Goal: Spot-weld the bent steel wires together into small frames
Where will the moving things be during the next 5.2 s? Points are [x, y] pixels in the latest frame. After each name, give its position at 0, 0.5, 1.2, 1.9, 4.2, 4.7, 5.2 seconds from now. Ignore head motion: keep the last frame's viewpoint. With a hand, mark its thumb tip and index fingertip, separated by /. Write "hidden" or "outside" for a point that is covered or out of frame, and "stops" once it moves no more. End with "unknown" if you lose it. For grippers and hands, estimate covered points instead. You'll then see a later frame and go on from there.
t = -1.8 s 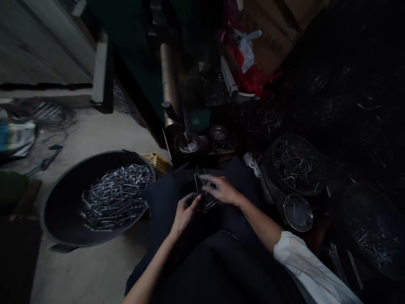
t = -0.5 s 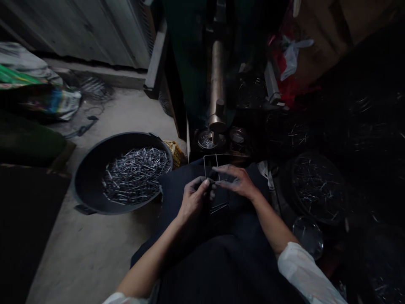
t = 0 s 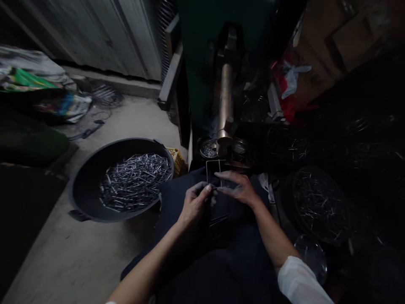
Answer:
bent steel wire frame: [213, 171] [213, 169] [212, 167] [210, 143] hidden hidden hidden
bent steel wire frame: hidden hidden hidden hidden [219, 219] [214, 214] [211, 226]
left hand: [212, 186]/[214, 191] [211, 183]/[214, 188] [212, 180]/[214, 184] [211, 153]/[210, 158] [223, 234]/[215, 230] [220, 232]/[212, 225] [214, 247]/[207, 236]
right hand: [219, 191]/[216, 175] [218, 188]/[215, 173] [217, 186]/[215, 170] [225, 153]/[225, 157] unknown

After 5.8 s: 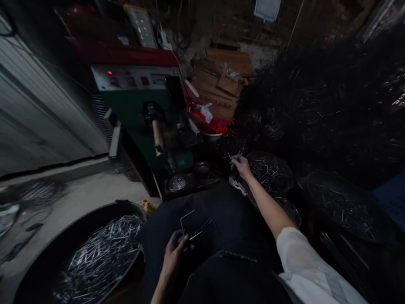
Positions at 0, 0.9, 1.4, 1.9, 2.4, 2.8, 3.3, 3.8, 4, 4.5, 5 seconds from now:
bent steel wire frame: [184, 223] [185, 223] [186, 226] [181, 225] [168, 198] [167, 196] [170, 191] [172, 192] [172, 191] [170, 189] [166, 183]
bunch of short steel wires: [236, 158] [208, 180] [210, 182] [204, 184] [187, 199] [187, 200] [189, 195] [190, 195] [190, 195] [188, 193] [185, 187]
left hand: [191, 234]/[188, 233] [190, 232]/[189, 230] [189, 234]/[190, 229] [180, 230]/[181, 227] [168, 204]/[169, 204] [170, 202]/[170, 202] [172, 198]/[172, 198] [174, 198]/[174, 197] [174, 198]/[173, 196] [172, 196]/[172, 195] [169, 190]/[169, 188]
right hand: [232, 159]/[232, 158] [206, 183]/[204, 183] [206, 182]/[207, 182] [201, 186]/[203, 185] [182, 204]/[174, 199] [181, 205]/[173, 200] [181, 201]/[176, 197] [183, 202]/[179, 197] [182, 200]/[179, 197] [181, 199]/[177, 195] [177, 193]/[173, 189]

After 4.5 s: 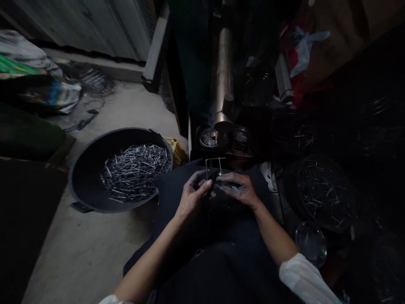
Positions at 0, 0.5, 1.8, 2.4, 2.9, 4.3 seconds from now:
bent steel wire frame: [213, 166] [212, 158] [210, 156] [209, 155] [211, 152] [159, 158]
bunch of short steel wires: [233, 187] [234, 180] [231, 177] [230, 177] [230, 173] [251, 182]
left hand: [214, 181]/[211, 172] [213, 174]/[210, 163] [212, 170]/[209, 161] [211, 170]/[209, 161] [211, 168]/[209, 159] [166, 159]/[166, 160]
right hand: [221, 189]/[218, 180] [221, 183]/[218, 173] [220, 179]/[217, 171] [220, 180]/[216, 170] [220, 177]/[215, 169] [248, 178]/[248, 176]

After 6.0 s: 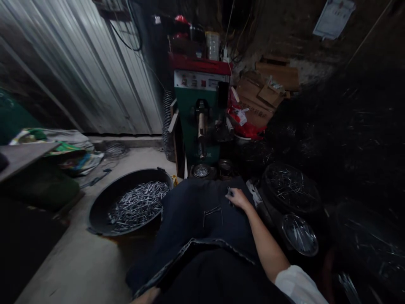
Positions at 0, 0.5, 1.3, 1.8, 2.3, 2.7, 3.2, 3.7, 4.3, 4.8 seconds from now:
bunch of short steel wires: [229, 193] [232, 195] [252, 205] [256, 221] [250, 231] [244, 240] [202, 246] [217, 229] [231, 213] [221, 184]
dark blue denim cloth: [206, 214] [206, 214] [210, 216] [210, 223] stops
right hand: [226, 196]/[228, 197] [229, 198]/[230, 199] [244, 207]/[248, 207] [251, 225]/[256, 231] unknown

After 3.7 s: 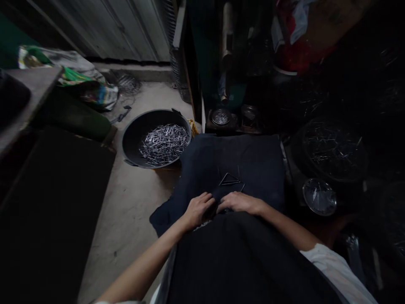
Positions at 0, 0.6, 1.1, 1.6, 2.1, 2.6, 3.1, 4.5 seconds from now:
bunch of short steel wires: [237, 186] [255, 173] [248, 140] [241, 121] [236, 119] [238, 116] [239, 117] [236, 111]
bent steel wire frame: [230, 181] hidden hidden [220, 116] [220, 115] [222, 114] [222, 115] [221, 109]
left hand: [215, 211]/[214, 208] [230, 174]/[231, 175] unknown
right hand: [222, 217]/[218, 217] [254, 176]/[252, 177] [246, 143]/[247, 146] [232, 122]/[227, 115] [229, 121]/[224, 114] [230, 120]/[227, 113] [230, 122]/[227, 114] [229, 116]/[225, 108]

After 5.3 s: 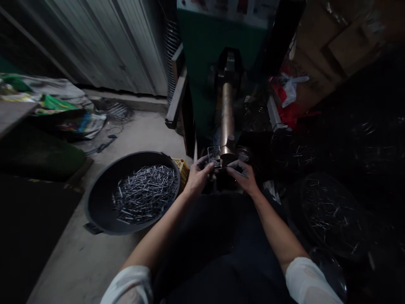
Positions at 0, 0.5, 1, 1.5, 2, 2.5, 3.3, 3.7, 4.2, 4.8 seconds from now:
bunch of short steel wires: [238, 170] [247, 182] [251, 185] [252, 188] [235, 216] [238, 210] [237, 202] [235, 198] [234, 195] [236, 171]
bent steel wire frame: [214, 157] [199, 163] hidden hidden hidden hidden hidden hidden hidden hidden
bent steel wire frame: hidden hidden hidden [219, 229] [218, 192] [221, 188] [219, 182] [218, 180] [217, 178] [215, 156]
left hand: [217, 164]/[214, 156] [199, 170]/[195, 162] [215, 253]/[216, 256] [207, 232]/[210, 232] [215, 204]/[212, 197] [219, 202]/[218, 197] [218, 197]/[216, 193] [215, 194]/[215, 191] [215, 190]/[214, 187] [214, 164]/[213, 165]
right hand: [228, 169]/[228, 170] [238, 180]/[238, 177] [245, 190]/[250, 187] [248, 191]/[251, 192] [224, 216]/[220, 202] [228, 211]/[224, 198] [227, 206]/[223, 192] [225, 203]/[222, 190] [224, 197]/[223, 185] [228, 169]/[227, 172]

